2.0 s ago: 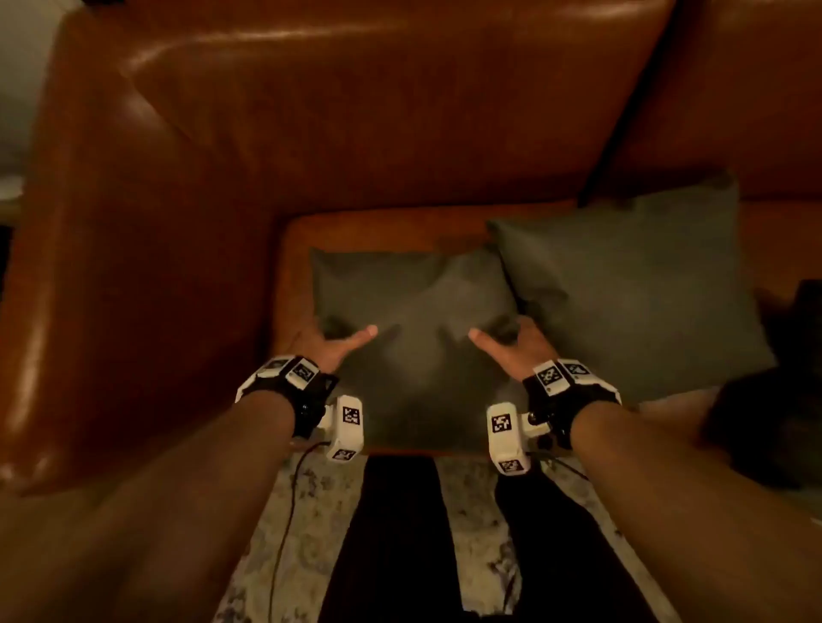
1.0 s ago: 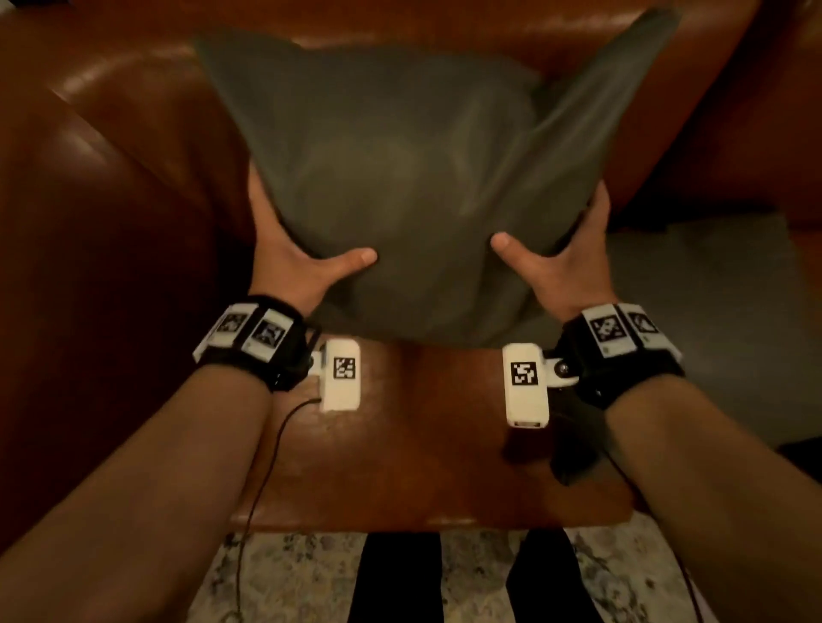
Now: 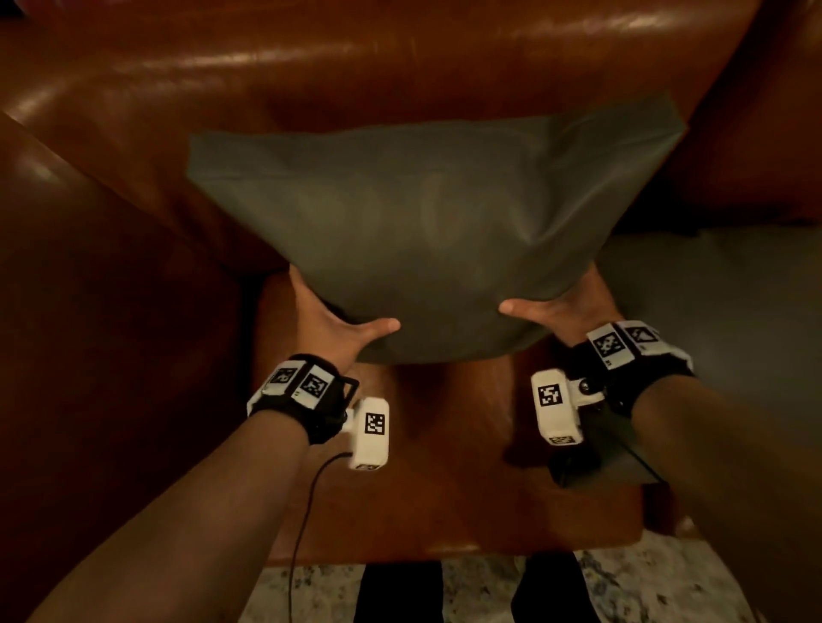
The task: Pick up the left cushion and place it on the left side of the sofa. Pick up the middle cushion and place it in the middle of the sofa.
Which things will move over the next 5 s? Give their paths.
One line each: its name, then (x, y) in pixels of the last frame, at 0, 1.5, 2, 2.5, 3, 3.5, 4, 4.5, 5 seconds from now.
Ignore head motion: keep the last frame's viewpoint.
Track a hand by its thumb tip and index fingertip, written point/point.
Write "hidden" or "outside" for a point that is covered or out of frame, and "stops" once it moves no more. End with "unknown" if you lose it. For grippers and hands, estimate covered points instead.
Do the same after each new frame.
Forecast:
gray-green square cushion: (726, 328) (726, 328) (726, 328) (706, 343) (715, 339) (754, 215) (735, 210) (743, 215) (753, 219)
left hand: (400, 322)/(311, 249) (458, 342)/(388, 324) (616, 385)/(578, 364) (701, 357)/(600, 336) (746, 329)/(612, 301) (749, 316)/(637, 232) (724, 286)/(609, 230) (735, 288)/(619, 233) (785, 261)/(617, 227)
right hand: (496, 306)/(554, 232) (702, 367)/(689, 354) outside outside (815, 307)/outside outside outside outside outside

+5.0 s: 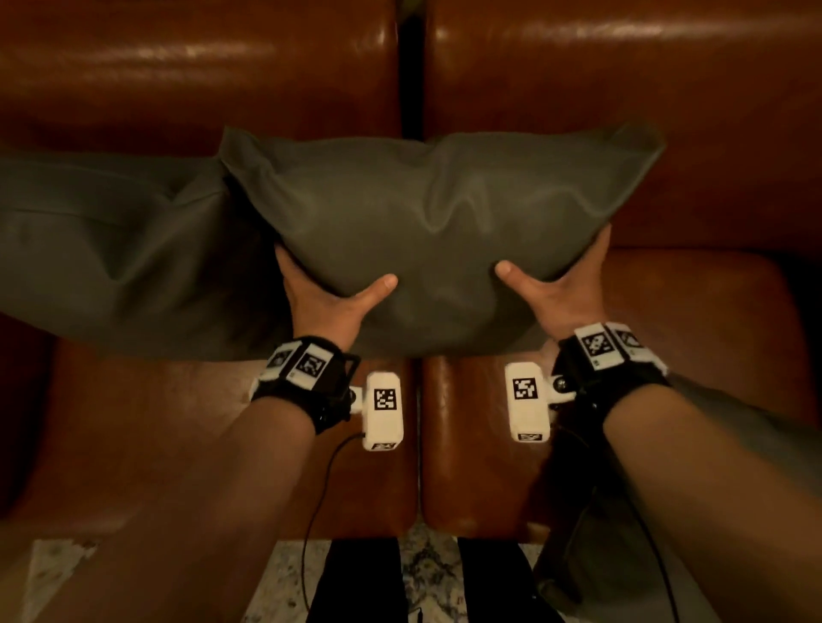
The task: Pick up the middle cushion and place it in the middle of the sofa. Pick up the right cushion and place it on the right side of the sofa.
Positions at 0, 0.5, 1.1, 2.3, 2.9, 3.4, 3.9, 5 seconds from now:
gray-green square cushion: (687, 501) (687, 501) (687, 501) outside (791, 236) (799, 233) (756, 229) (730, 237)
left hand: (397, 280)/(286, 240) (399, 345)/(382, 343) (606, 489)/(592, 485) (807, 341)/(710, 253) (799, 321)/(669, 250) (785, 284)/(674, 222) (738, 288)/(667, 244) (762, 320)/(655, 304)
right hand: (495, 262)/(588, 222) (546, 342)/(575, 336) (801, 568)/outside outside outside outside outside outside

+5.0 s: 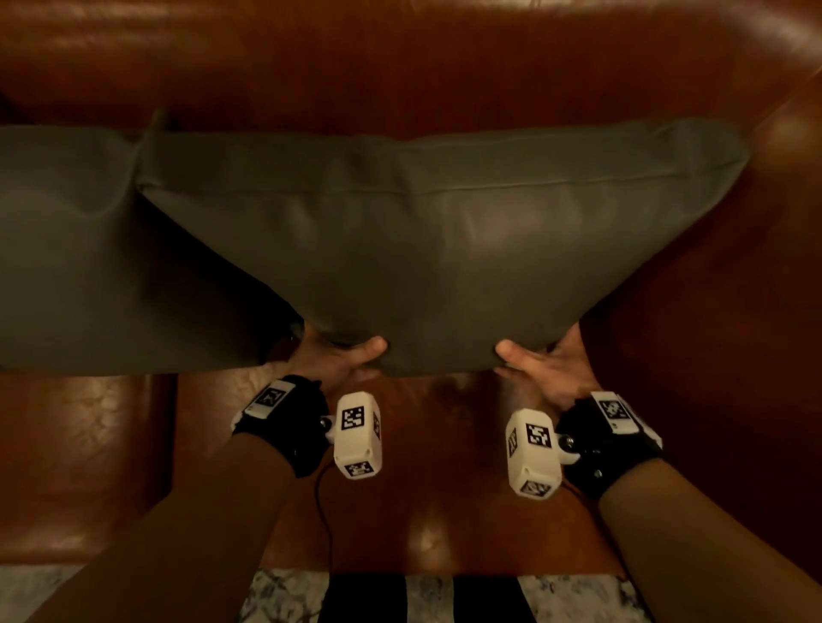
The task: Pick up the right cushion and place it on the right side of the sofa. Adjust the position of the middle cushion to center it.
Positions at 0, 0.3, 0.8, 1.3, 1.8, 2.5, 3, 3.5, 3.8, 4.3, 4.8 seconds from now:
gray-green square cushion: (103, 254) (103, 254) (103, 254) (103, 254) (103, 254) (103, 254) (103, 254) (103, 254) (124, 248) (174, 249) (201, 249)
gray-green square cushion: (443, 241) (477, 245) (482, 217) (467, 228) (471, 226) (485, 245) (501, 254) stops
left hand: (397, 339)/(356, 316) (428, 329)/(394, 308) (430, 250)/(345, 201) (414, 334)/(326, 264) (428, 303)/(351, 268) (397, 342)/(354, 289) (132, 445)/(129, 428) outside outside outside outside
right hand: (502, 352)/(534, 302) (526, 357)/(572, 301) (531, 243)/(683, 205) (539, 254)/(678, 215) (492, 323)/(556, 278) (512, 378)/(554, 333) (332, 455)/(338, 443) (153, 391)/(205, 366) (107, 314)/(211, 237) (78, 324)/(167, 267) (100, 315)/(201, 251)

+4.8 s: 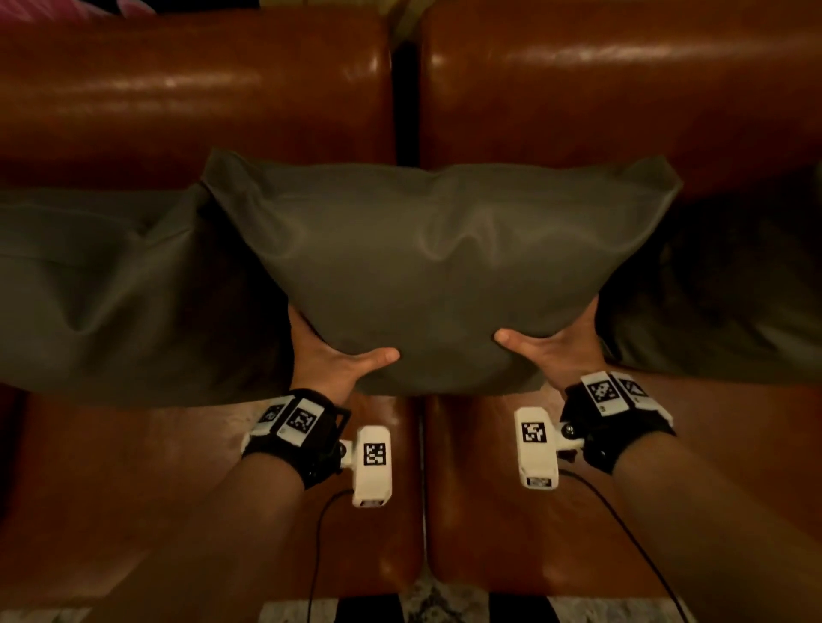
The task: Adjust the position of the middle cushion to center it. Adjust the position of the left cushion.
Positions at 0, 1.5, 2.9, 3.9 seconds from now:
gray-green square cushion: (135, 295) (135, 295) outside (24, 269)
gray-green square cushion: (443, 272) (510, 282) stops
left hand: (395, 352)/(312, 291) (74, 418)/(55, 403) outside (26, 367)/outside
right hand: (494, 333)/(571, 270) (231, 400)/(292, 338) outside/(70, 265) (40, 369)/(188, 316)

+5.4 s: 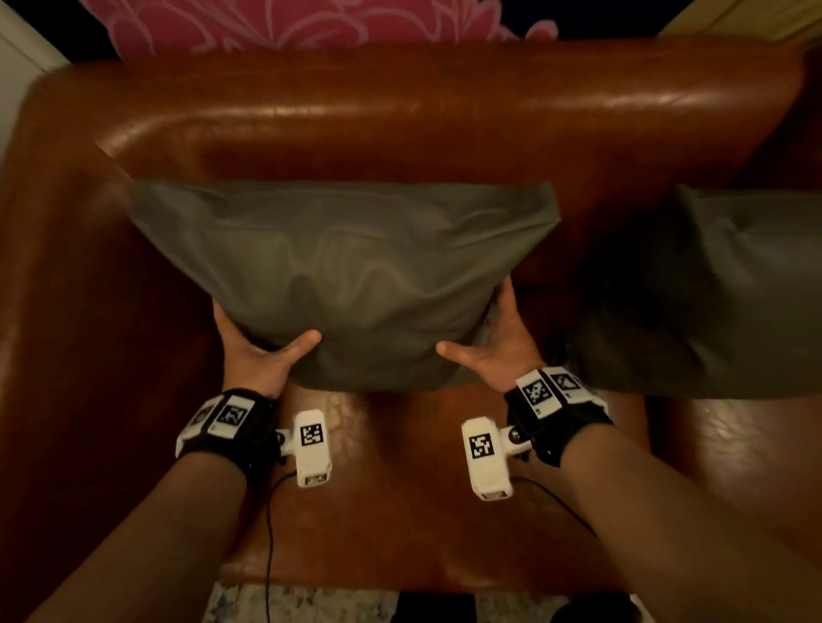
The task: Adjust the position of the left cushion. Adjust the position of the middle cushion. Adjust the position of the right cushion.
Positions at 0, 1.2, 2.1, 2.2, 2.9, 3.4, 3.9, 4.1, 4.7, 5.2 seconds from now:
gray-green square cushion: (360, 279) (400, 297) stops
gray-green square cushion: (713, 298) (644, 267) (644, 266) (644, 262) (645, 273) (662, 276) (673, 276) (670, 274) (624, 274) (624, 274)
left hand: (315, 337)/(232, 292) (732, 335)/(631, 273) (701, 344)/(621, 292) (696, 341)/(606, 283) (664, 362)/(602, 307) (720, 342)/(617, 279) (736, 322)/(631, 275) (721, 340)/(651, 332) outside outside
right hand: (429, 348)/(489, 265) outside (821, 338)/outside outside (817, 359)/outside outside outside outside outside outside

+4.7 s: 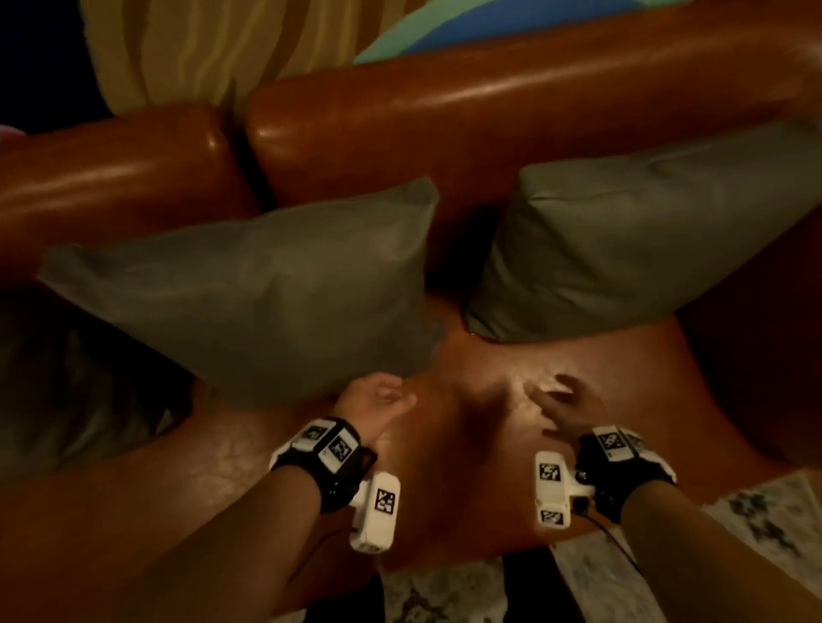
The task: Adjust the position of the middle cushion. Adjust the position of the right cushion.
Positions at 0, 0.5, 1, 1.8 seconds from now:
gray-green square cushion: (276, 298) (276, 298) (276, 298) (320, 280)
gray-green square cushion: (629, 238) (588, 231) (604, 231) (604, 231)
left hand: (414, 402)/(404, 387) (589, 280)/(538, 240) (475, 346)/(456, 331) (250, 364)/(193, 321)
right hand: (524, 386)/(553, 375) (664, 278)/(750, 230) (596, 329)/(602, 329) (353, 359)/(414, 282)

